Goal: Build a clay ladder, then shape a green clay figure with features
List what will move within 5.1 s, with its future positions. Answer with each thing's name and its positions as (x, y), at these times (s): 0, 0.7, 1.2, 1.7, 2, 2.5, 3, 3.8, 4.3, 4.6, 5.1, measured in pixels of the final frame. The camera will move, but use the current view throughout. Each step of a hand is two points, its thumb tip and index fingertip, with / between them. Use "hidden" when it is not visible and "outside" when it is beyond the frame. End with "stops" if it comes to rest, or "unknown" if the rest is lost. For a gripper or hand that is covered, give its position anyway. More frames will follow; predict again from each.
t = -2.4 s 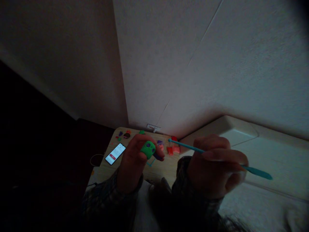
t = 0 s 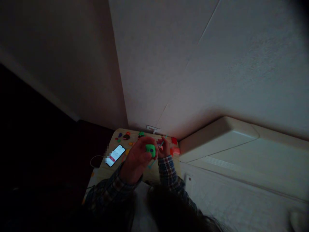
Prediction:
green clay head with purple eyes: (151, 151) (161, 159) (160, 159) (156, 156) (154, 156) stops
teal ball-tipped sculpting tool: hidden (208, 156) (208, 156) (182, 154) (171, 154) (169, 154) (169, 154) (168, 153) (168, 151) (177, 152) (168, 158)
left hand: (153, 154)/(154, 144) (164, 171)/(161, 151) (162, 166)/(159, 149) (160, 165)/(158, 148) (161, 165)/(156, 150) (161, 163)/(154, 150) (160, 163)/(154, 149) (159, 160)/(152, 147) (160, 163)/(155, 148) (159, 161)/(153, 146) (161, 165)/(154, 148)

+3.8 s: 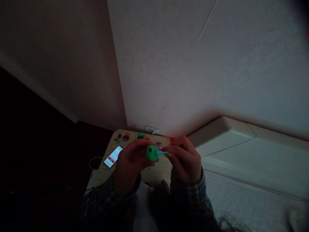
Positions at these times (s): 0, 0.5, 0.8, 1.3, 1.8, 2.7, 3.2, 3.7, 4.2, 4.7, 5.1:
green clay head with purple eyes: (152, 153) (154, 154) (151, 152) (152, 154) (151, 153) (151, 156) (147, 156) (151, 160) (150, 156) stops
teal ball-tipped sculpting tool: (167, 152) (167, 151) (175, 152) (167, 157) (167, 155) (169, 158) (167, 158) (165, 159) (166, 157) (164, 157) (163, 156)
left hand: (158, 159)/(151, 147) (159, 162)/(154, 147) (158, 160)/(152, 145) (159, 164)/(153, 147) (158, 162)/(152, 148) (157, 165)/(154, 149) (156, 163)/(155, 147) (164, 171)/(159, 151) (159, 165)/(155, 148) (158, 163)/(154, 149) (158, 159)/(154, 148)
right hand: (166, 151)/(159, 151) (166, 151)/(160, 150) (178, 151)/(164, 149) (165, 156)/(164, 157) (166, 155)/(165, 156) (167, 157)/(166, 158) (166, 157)/(164, 158) (165, 159)/(163, 159) (166, 156)/(165, 157) stops

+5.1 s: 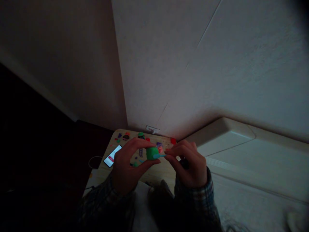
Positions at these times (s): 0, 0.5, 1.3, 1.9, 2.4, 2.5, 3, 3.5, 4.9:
green clay head with purple eyes: (152, 153) (152, 153) (155, 155) (153, 154) (153, 151) (154, 150) (158, 157) (162, 166) (162, 163)
teal ball-tipped sculpting tool: (165, 155) (165, 155) (166, 153) (165, 154) (174, 153) (175, 151) (185, 147) (175, 156) (174, 170)
left hand: (161, 158)/(156, 147) (160, 158)/(156, 147) (163, 161)/(159, 150) (162, 160)/(159, 148) (157, 156)/(151, 146) (156, 155)/(155, 147) (163, 162)/(165, 156) (162, 167)/(168, 164) (161, 164)/(167, 158)
right hand: (166, 154)/(167, 158) (165, 153)/(168, 159) (166, 152)/(169, 158) (165, 154)/(167, 159) (173, 152)/(171, 152) (175, 152)/(174, 151) (173, 167)/(161, 146) (163, 177)/(154, 158) (158, 164)/(156, 152)

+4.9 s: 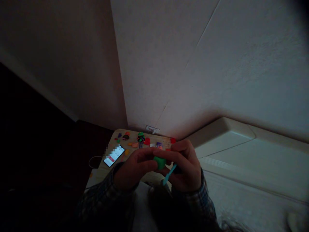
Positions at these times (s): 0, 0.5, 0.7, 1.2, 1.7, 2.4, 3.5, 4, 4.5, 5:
green clay head with purple eyes: (160, 163) (159, 163) (160, 163) (161, 163) (161, 168) (161, 165) (162, 161) (160, 158) (161, 160) (161, 157)
teal ball-tipped sculpting tool: (172, 170) (171, 171) (174, 169) (175, 168) (177, 171) (174, 167) (174, 160) (176, 162) (176, 168) (175, 168)
left hand: (159, 163)/(165, 158) (158, 164)/(165, 159) (159, 160)/(167, 159) (159, 159)/(167, 158) (161, 165)/(166, 165) (158, 162)/(165, 160) (162, 160)/(168, 159) (162, 156)/(164, 154) (160, 158)/(165, 157) (164, 157)/(168, 155)
right hand: (157, 164)/(154, 151) (155, 165)/(153, 152) (155, 165)/(152, 152) (155, 166)/(155, 152) (155, 166)/(154, 157) (155, 167)/(153, 157) (166, 171)/(153, 152) (156, 163)/(154, 149) (158, 160)/(156, 150) (156, 159)/(158, 148)

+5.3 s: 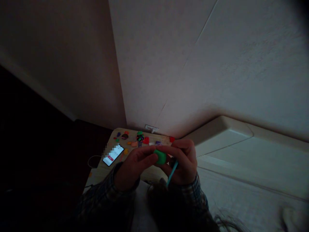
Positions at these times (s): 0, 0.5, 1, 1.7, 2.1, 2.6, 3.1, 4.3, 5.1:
green clay head with purple eyes: (160, 157) (162, 163) (161, 160) (159, 163) (157, 154) (156, 149) (157, 149) (159, 148) (155, 147)
teal ball-tipped sculpting tool: (175, 167) (178, 169) (179, 167) (181, 172) (172, 164) (172, 157) (172, 155) (177, 156) (207, 153)
left hand: (161, 155)/(168, 157) (159, 161)/(176, 167) (158, 156)/(170, 157) (156, 157)/(165, 164) (156, 152)/(168, 153) (154, 143)/(164, 151) (154, 142)/(165, 151) (159, 152)/(168, 152) (160, 154)/(157, 141)
right hand: (155, 160)/(157, 147) (156, 162)/(157, 154) (157, 161)/(159, 151) (154, 162)/(157, 154) (157, 155)/(155, 147) (155, 149)/(152, 141) (154, 150)/(151, 142) (155, 150)/(154, 141) (201, 152)/(167, 146)

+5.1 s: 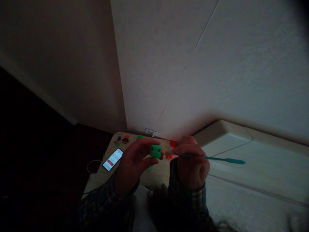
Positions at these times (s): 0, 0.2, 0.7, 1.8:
teal ball-tipped sculpting tool: (205, 157) (198, 160) (192, 160) (201, 172)
right hand: (200, 157)/(167, 151) (199, 162)/(172, 163) (188, 162)/(165, 166) (186, 162)/(184, 161)

